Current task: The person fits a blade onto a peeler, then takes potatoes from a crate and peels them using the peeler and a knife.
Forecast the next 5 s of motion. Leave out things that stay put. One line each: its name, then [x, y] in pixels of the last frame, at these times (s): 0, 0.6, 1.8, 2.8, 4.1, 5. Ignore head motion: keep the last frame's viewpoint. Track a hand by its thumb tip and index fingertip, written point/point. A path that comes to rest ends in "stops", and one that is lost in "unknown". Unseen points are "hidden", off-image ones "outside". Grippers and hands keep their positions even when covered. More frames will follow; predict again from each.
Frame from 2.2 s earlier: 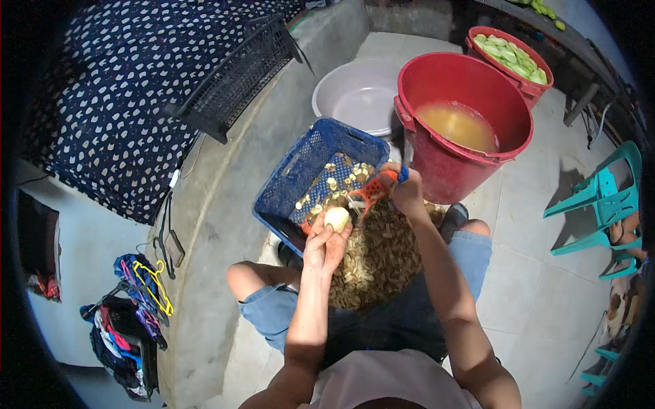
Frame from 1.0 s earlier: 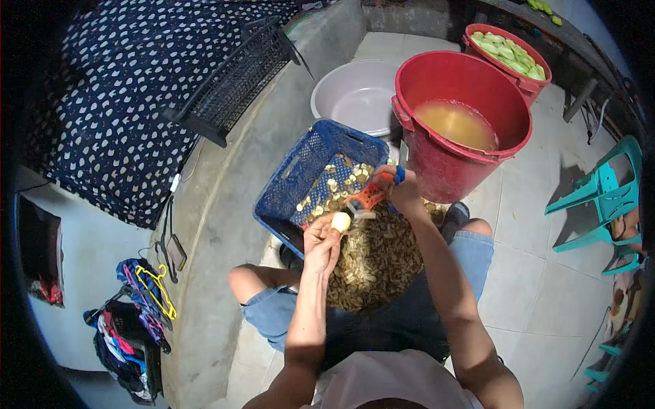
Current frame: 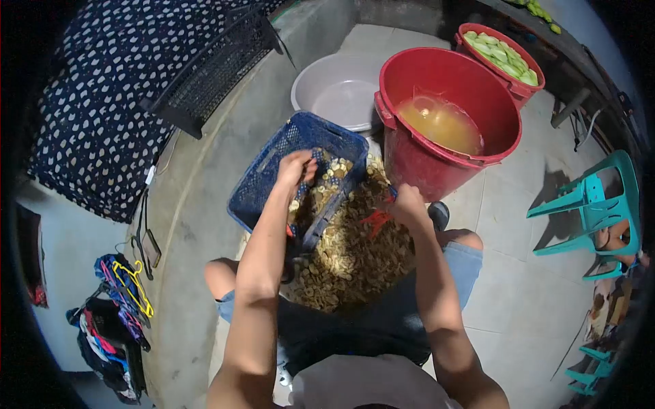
orange peeler: [379, 219] [363, 210] [356, 213] [335, 225] [323, 236] [332, 210]
blue-handled knife: [392, 190] [366, 190] [361, 195] [334, 202] [324, 217] [361, 180]
brown potato: hidden hidden [290, 185] [300, 214] [296, 218] [311, 229]
left hand: [309, 153]/[313, 156] [298, 226]/[294, 224] [288, 186]/[288, 179] [307, 225]/[290, 206] [296, 221]/[286, 209] [304, 230]/[303, 215]
right hand: [386, 209]/[400, 199] [366, 204]/[372, 191] [358, 204]/[364, 191] [339, 215]/[342, 201] [327, 220]/[331, 206] [338, 192]/[339, 187]

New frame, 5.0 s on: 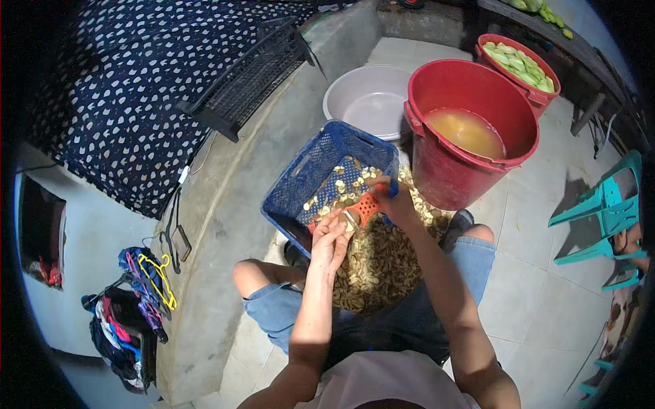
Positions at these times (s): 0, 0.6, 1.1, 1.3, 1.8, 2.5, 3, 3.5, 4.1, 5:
orange peeler: [366, 207] [367, 209] [375, 198] [370, 200] [368, 204] [372, 200] [376, 201] [370, 201] [374, 202] [387, 189]
blue-handled knife: [394, 180] [393, 178] [401, 171] [396, 175] [390, 177] [402, 172] [403, 175] [395, 177] [402, 174] [421, 170]
brown potato: [347, 223] [353, 227] [346, 224] [346, 221] [345, 220] [341, 221] [345, 222] [348, 221] [344, 222] [392, 216]
left hand: [341, 223]/[340, 210] [354, 237]/[350, 213] [339, 232]/[346, 209] [339, 231]/[344, 209] [337, 228]/[342, 208] [337, 227]/[340, 209] [337, 228]/[343, 211] [342, 229]/[344, 210] [339, 231]/[341, 212] [383, 212]/[396, 210]
right hand: [373, 190]/[374, 186] [371, 188]/[373, 184] [375, 184]/[378, 184] [378, 184]/[378, 185] [372, 189]/[373, 185] [376, 184]/[379, 184] [379, 186]/[382, 186] [376, 187]/[377, 187] [379, 186]/[381, 187] [396, 173]/[399, 172]

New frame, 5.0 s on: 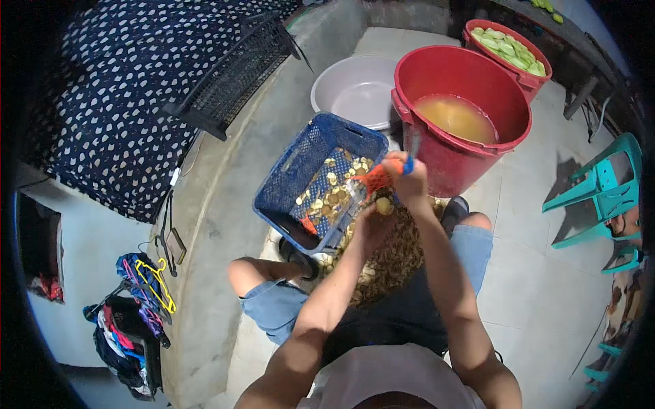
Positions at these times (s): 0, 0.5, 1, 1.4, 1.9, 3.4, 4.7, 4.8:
orange peeler: [376, 179] [407, 173] [364, 188] [360, 196] [364, 192] [363, 184] [412, 166] [435, 157]
blue-handled knife: [410, 157] [432, 149] [387, 164] [385, 166] [386, 165] [403, 166] [454, 146] [478, 145]
brown potato: [384, 207] [367, 208] [345, 212] [342, 215] [344, 216] [335, 209] hidden hidden
left hand: [375, 203]/[388, 199] [365, 208]/[367, 196] [348, 223]/[339, 199] [344, 226]/[340, 202] [342, 227]/[341, 203] [319, 212]/[331, 199] [378, 212]/[391, 213] [378, 219]/[389, 222]
right hand: [385, 162]/[387, 160] [416, 151]/[419, 150] [370, 168]/[373, 165] [361, 178]/[365, 172] [366, 172]/[371, 168] [374, 168]/[378, 163] [421, 146]/[424, 143] [444, 142]/[447, 140]

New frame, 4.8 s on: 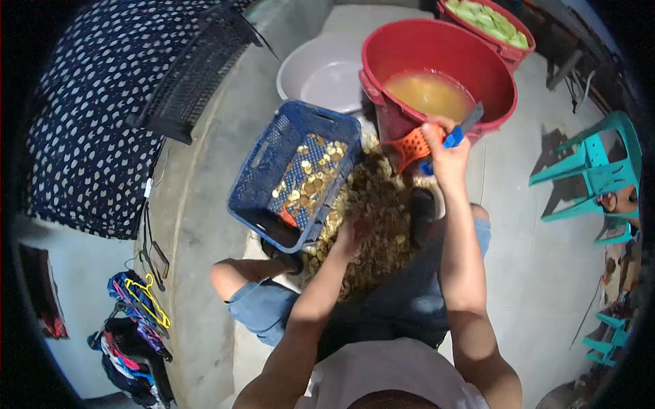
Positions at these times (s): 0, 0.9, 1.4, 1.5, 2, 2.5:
orange peeler: [411, 146] [419, 159] [399, 155] [394, 154] [345, 166] [359, 166]
blue-handled knife: [461, 130] [463, 133] [429, 130] [421, 129] [379, 135] [389, 138]
brown potato: hidden hidden [398, 188] [366, 181] [313, 194] hidden
left hand: [356, 210]/[368, 211] [397, 214]/[398, 220] [379, 190]/[386, 195] [358, 176]/[367, 180] [291, 197]/[310, 196] [351, 231]/[372, 229]
right hand: [421, 128]/[424, 125] [431, 135]/[433, 133] [410, 136]/[411, 128] [403, 133]/[405, 123] [353, 147]/[356, 140] [373, 146]/[374, 138]

